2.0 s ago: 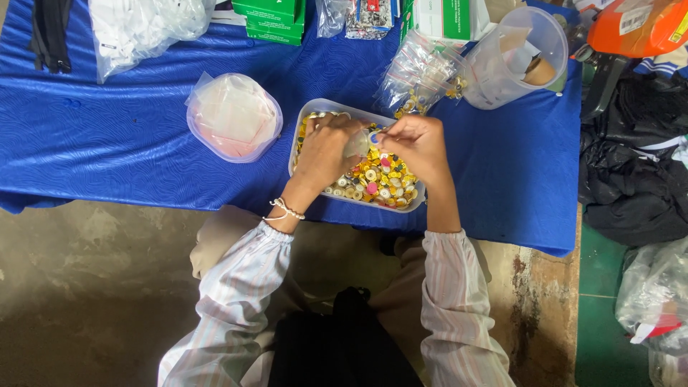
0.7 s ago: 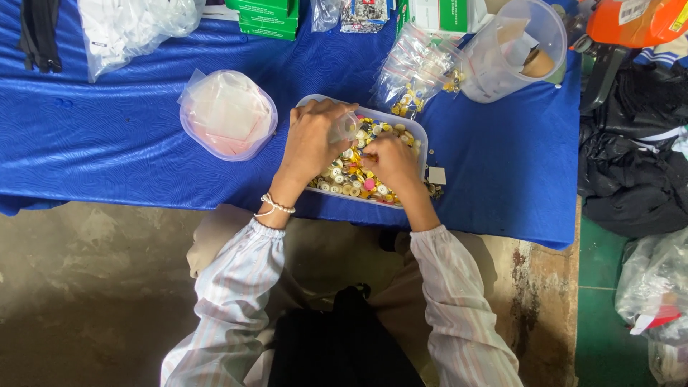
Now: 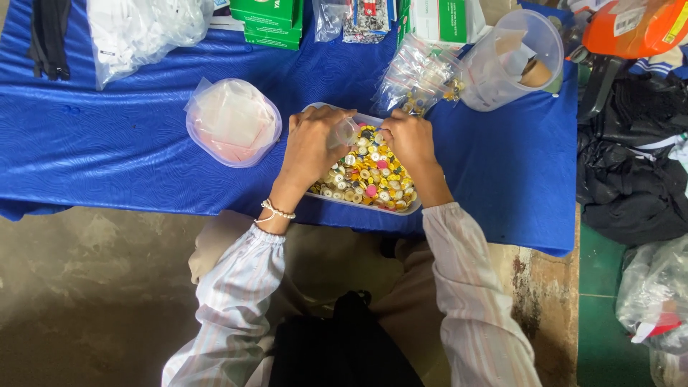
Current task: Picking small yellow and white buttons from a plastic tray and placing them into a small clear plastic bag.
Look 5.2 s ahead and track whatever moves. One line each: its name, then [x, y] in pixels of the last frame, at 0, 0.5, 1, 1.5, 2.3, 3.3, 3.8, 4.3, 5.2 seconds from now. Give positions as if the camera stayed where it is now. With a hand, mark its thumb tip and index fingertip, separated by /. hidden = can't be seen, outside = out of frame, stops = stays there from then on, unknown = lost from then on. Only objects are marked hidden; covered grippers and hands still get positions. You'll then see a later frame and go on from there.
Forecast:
small clear plastic bag: [343, 133] [343, 132] [356, 141] [314, 111] [324, 119] [335, 129] [324, 123] stops
left hand: [346, 150]/[351, 119] [346, 149]/[353, 116] [358, 159]/[369, 124] [329, 125]/[330, 83] [335, 136]/[337, 95] [337, 146]/[343, 115] [327, 140]/[334, 103] stops
right hand: [385, 128]/[386, 133] [386, 132]/[384, 135] [379, 134]/[377, 125] [331, 161]/[325, 150] [338, 151]/[332, 153] [347, 127]/[349, 127] [330, 171]/[329, 169] [355, 139]/[350, 134] [371, 157]/[367, 158]

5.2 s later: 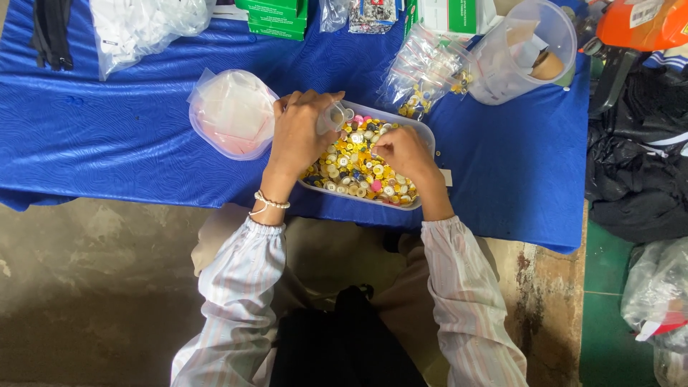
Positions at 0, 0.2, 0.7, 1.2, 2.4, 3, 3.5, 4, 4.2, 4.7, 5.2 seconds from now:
small clear plastic bag: [331, 118] [332, 119] [348, 129] [341, 122] [339, 123] [325, 114] [330, 115] [343, 127] [334, 119] stops
left hand: [331, 136]/[341, 99] [332, 136]/[340, 102] [346, 148]/[354, 117] [341, 140]/[345, 111] [340, 138]/[350, 106] [332, 131]/[336, 94] [332, 134]/[340, 96] [342, 145]/[353, 113] [334, 134]/[344, 104] [330, 135]/[337, 99] [333, 135]/[340, 98]
right hand: [375, 151]/[371, 152] [379, 144]/[371, 142] [382, 130]/[380, 118] [392, 138]/[383, 118] [379, 113]/[378, 97] [367, 155]/[361, 149] [335, 166]/[336, 162] [355, 128]/[360, 118] [370, 123]/[363, 114] [366, 147]/[362, 140] [368, 154]/[363, 155]

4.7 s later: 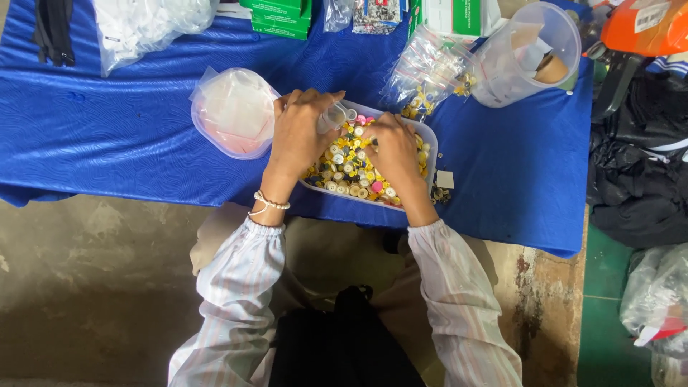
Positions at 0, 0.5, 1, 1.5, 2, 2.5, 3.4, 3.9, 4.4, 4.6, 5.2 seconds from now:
small clear plastic bag: [332, 117] [334, 117] [334, 118] [347, 127] [340, 121] [338, 122] [336, 120] [337, 121] [346, 124] [354, 131] [332, 115]
left hand: [333, 135]/[341, 99] [336, 134]/[344, 98] [336, 134]/[345, 99] [348, 145]/[354, 115] [340, 138]/[349, 105] [339, 138]/[347, 103] [338, 137]/[347, 101] [339, 137]/[346, 106] [347, 142]/[353, 114] [350, 147]/[359, 121] [332, 131]/[341, 97]
right hand: [368, 147]/[364, 140] [370, 154]/[365, 155] [362, 165]/[362, 163] [365, 119]/[365, 117] [363, 167]/[357, 167] [353, 168]/[348, 161] [345, 174]/[350, 173] [370, 151]/[366, 143] [383, 140]/[381, 129] [384, 134]/[380, 119] [344, 166]/[341, 168]

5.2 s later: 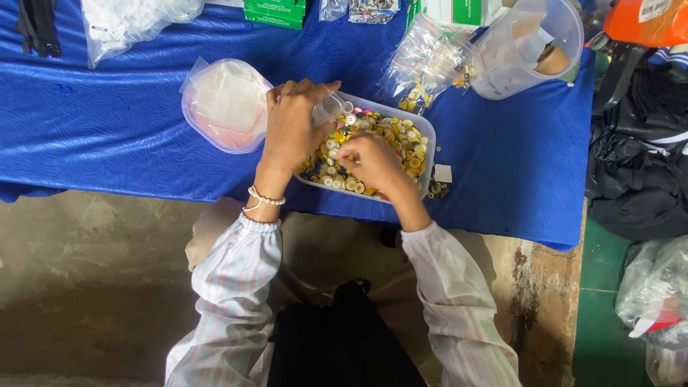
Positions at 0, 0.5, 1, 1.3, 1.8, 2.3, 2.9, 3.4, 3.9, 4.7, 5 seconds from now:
right hand: [341, 161]/[337, 162] [318, 168]/[320, 164] [318, 163]/[319, 159] [325, 157]/[318, 149] [343, 145]/[336, 141] [356, 140]/[352, 134] [332, 160]/[323, 168] [346, 145]/[341, 145] [315, 160]/[320, 160] [356, 140]/[351, 132] [358, 107]/[357, 91]

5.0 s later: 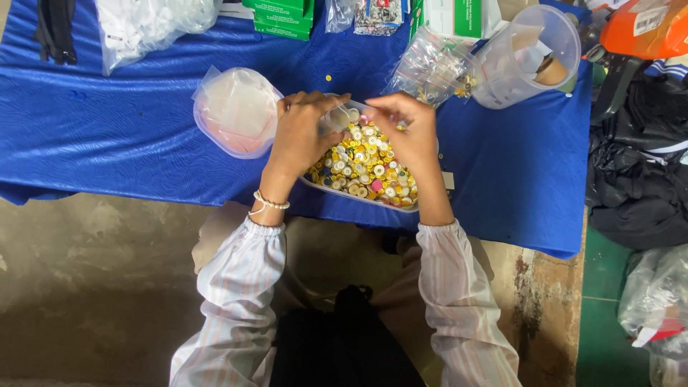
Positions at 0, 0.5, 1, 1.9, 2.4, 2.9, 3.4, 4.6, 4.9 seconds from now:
small clear plastic bag: [334, 119] [329, 115] [334, 114] [343, 118] [348, 122] [340, 112] [350, 126] [340, 110] [349, 119]
right hand: [365, 114]/[363, 100] [330, 171]/[327, 169] [332, 170]/[333, 177] [375, 138]/[369, 134] [374, 116]/[373, 106] [337, 173]/[337, 170] [368, 126]/[367, 121] [376, 153]/[371, 144] [380, 137]/[381, 124]

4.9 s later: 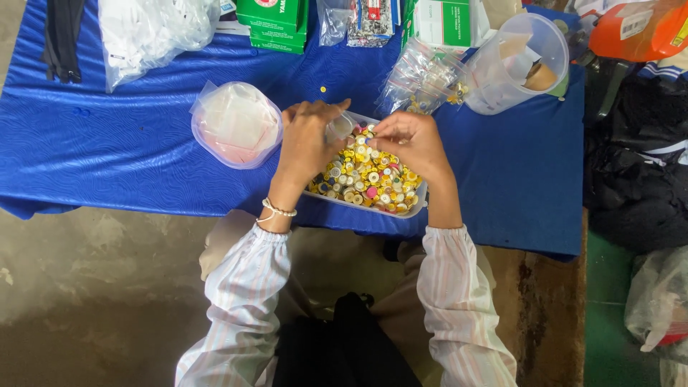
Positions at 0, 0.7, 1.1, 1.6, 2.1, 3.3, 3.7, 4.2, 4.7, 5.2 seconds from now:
small clear plastic bag: [340, 127] [329, 116] [331, 116] [331, 116] [331, 115] [334, 115] [324, 104] [324, 103] [325, 107] [324, 108]
left hand: [342, 141]/[349, 108] [337, 136]/[335, 95] [339, 135]/[335, 94] [338, 135]/[335, 94] [339, 134]/[334, 93] [348, 127]/[346, 91] [343, 114]/[328, 76] [346, 113]/[326, 72] [343, 120]/[328, 79] [343, 120]/[327, 79]
right hand: [370, 144]/[371, 131] [331, 171]/[327, 176] [331, 179]/[330, 178] [331, 181]/[331, 180] [328, 183]/[331, 186] [372, 121]/[371, 111] [328, 176]/[320, 164] [377, 184]/[372, 173] [340, 156]/[340, 150] [358, 139]/[364, 135]

